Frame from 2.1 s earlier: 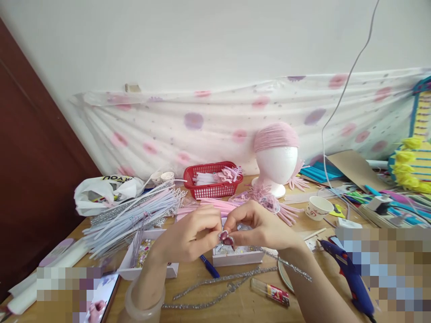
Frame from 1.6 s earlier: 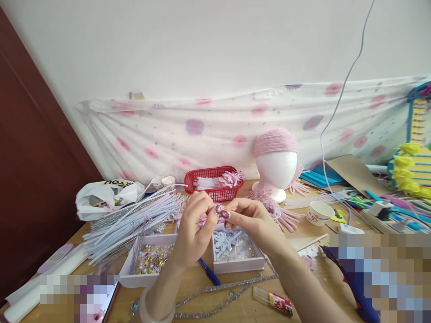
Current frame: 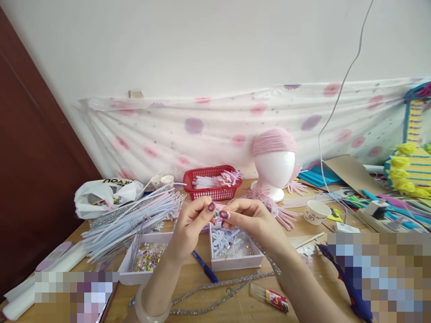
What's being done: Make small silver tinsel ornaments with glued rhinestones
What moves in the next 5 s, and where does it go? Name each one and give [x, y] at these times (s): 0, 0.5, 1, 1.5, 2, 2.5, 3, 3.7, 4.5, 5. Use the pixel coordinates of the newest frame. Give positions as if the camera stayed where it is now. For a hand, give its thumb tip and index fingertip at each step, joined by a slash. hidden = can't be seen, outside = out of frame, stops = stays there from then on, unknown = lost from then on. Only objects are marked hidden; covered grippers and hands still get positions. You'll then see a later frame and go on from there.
silver tinsel pipe cleaner: [245, 236] [236, 240] [222, 223] [223, 225] [215, 213] [222, 229] [213, 213] [218, 215] [212, 208] [224, 220]
left hand: [213, 202]/[209, 222] [207, 203]/[206, 222] [220, 218]/[209, 231] [221, 218]/[206, 234] [209, 203]/[207, 221] [222, 221]/[211, 241] [207, 201]/[206, 220] [212, 203]/[209, 222] [208, 202]/[211, 214] [221, 213]/[221, 222]
right hand: [220, 216]/[222, 220] [216, 213]/[217, 214] [219, 230]/[224, 229] [222, 228]/[221, 231] [214, 218]/[219, 215] [221, 237]/[224, 235] [215, 213]/[219, 220] [212, 222]/[220, 227] [212, 215]/[208, 211] [223, 222]/[218, 225]

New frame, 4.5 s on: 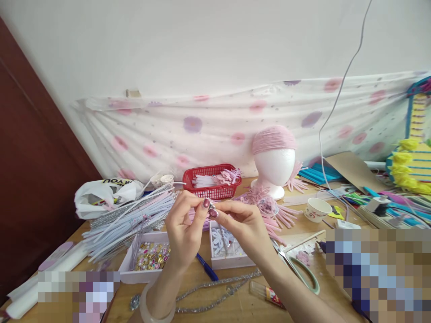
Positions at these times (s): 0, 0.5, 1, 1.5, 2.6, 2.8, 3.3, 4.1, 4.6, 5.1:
silver tinsel pipe cleaner: [211, 207] [222, 219] [222, 224] [215, 206] [219, 216] [216, 210] [218, 204] [213, 209] [211, 217] [220, 224]
left hand: [206, 201]/[209, 213] [220, 212]/[220, 220] [217, 217]/[219, 227] [211, 199]/[210, 207] [220, 213]/[213, 217] [212, 204]/[211, 209] [193, 191]/[190, 194] [207, 204]/[209, 212] [201, 216]/[209, 222] [214, 220]/[214, 234]
right hand: [210, 213]/[206, 210] [221, 221]/[217, 223] [225, 225]/[221, 235] [217, 209]/[212, 208] [218, 219]/[220, 223] [216, 212]/[216, 216] [219, 207]/[218, 210] [215, 213]/[213, 214] [210, 223]/[217, 223] [221, 232]/[223, 228]

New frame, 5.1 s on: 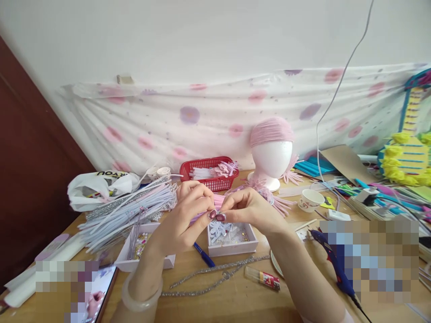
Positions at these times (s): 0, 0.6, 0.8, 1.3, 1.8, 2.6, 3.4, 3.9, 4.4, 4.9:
silver tinsel pipe cleaner: [217, 214] [208, 199] [213, 198] [212, 204] [212, 200] [211, 208] [204, 202] [205, 204] [203, 201] [211, 211]
left hand: [211, 211]/[211, 224] [200, 198]/[207, 205] [209, 198]/[212, 205] [204, 200]/[207, 212] [203, 202]/[210, 211] [207, 198]/[205, 216] [197, 194]/[201, 211] [197, 195]/[201, 212] [194, 194]/[198, 209] [208, 200]/[206, 219]
right hand: [218, 222]/[220, 218] [212, 200]/[212, 200] [211, 205]/[217, 201] [212, 207]/[217, 205] [213, 203]/[211, 203] [215, 207]/[211, 215] [204, 209]/[205, 211] [209, 206]/[209, 214] [206, 206]/[204, 215] [215, 214]/[217, 218]

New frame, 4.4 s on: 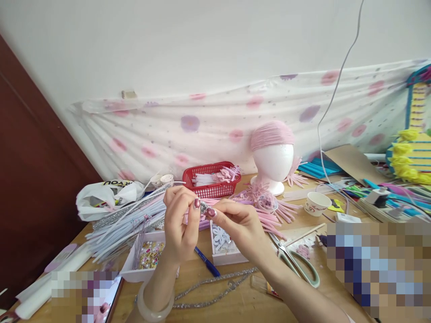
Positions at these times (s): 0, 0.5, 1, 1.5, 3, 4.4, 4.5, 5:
silver tinsel pipe cleaner: [203, 207] [211, 218] [210, 215] [213, 217] [212, 217] [211, 206] [213, 209] [216, 225]
left hand: [194, 201]/[199, 216] [208, 207]/[206, 225] [203, 207]/[203, 222] [208, 209]/[207, 226] [206, 205]/[200, 221] [205, 199]/[206, 214] [208, 204]/[205, 217] [213, 218]/[208, 228]
right hand: [206, 213]/[204, 222] [214, 221]/[217, 224] [209, 221]/[214, 223] [212, 226]/[219, 225] [210, 227]/[215, 224] [210, 213]/[216, 210] [211, 218]/[216, 215] [215, 232]/[220, 232]

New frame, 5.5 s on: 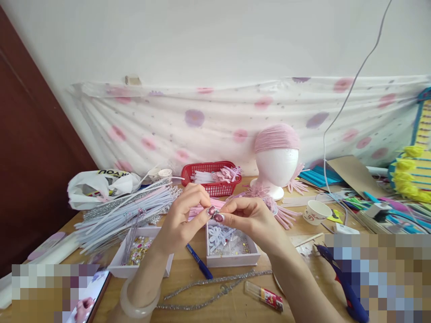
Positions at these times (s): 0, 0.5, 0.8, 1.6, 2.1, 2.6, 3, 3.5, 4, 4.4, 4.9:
silver tinsel pipe cleaner: [215, 214] [210, 202] [214, 201] [217, 229] [218, 221] [216, 218] [216, 205] [223, 230] [218, 222] [216, 205] [222, 209]
left hand: [211, 207]/[208, 219] [203, 198]/[203, 209] [207, 199]/[210, 209] [211, 224]/[212, 232] [213, 219]/[210, 224] [211, 216]/[210, 219] [212, 203]/[211, 206] [220, 229]/[216, 233] [214, 218]/[211, 226] [213, 202]/[211, 208] [223, 211]/[219, 216]
right hand: [214, 219]/[219, 221] [211, 209]/[213, 211] [216, 206]/[216, 210] [221, 232]/[225, 241] [219, 225]/[225, 228] [218, 224]/[222, 226] [214, 213]/[219, 210] [224, 238]/[227, 233] [219, 221]/[220, 227] [217, 205]/[214, 209] [221, 208]/[224, 213]

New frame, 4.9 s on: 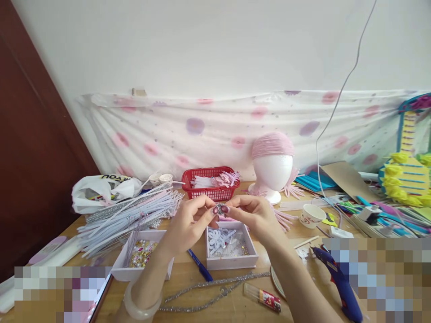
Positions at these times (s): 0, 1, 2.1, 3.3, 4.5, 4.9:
silver tinsel pipe cleaner: [221, 209] [219, 231] [235, 223] [237, 243] [248, 236] [245, 231]
left hand: [222, 210]/[219, 215] [219, 228]/[212, 238] [231, 218]/[233, 229] [230, 240]/[225, 261] [244, 231]/[245, 255] [240, 228]/[240, 247]
right hand: [220, 208]/[223, 213] [223, 233]/[221, 238] [241, 226]/[238, 216] [242, 241]/[234, 244] [265, 248]/[261, 239] [328, 283]/[359, 313]

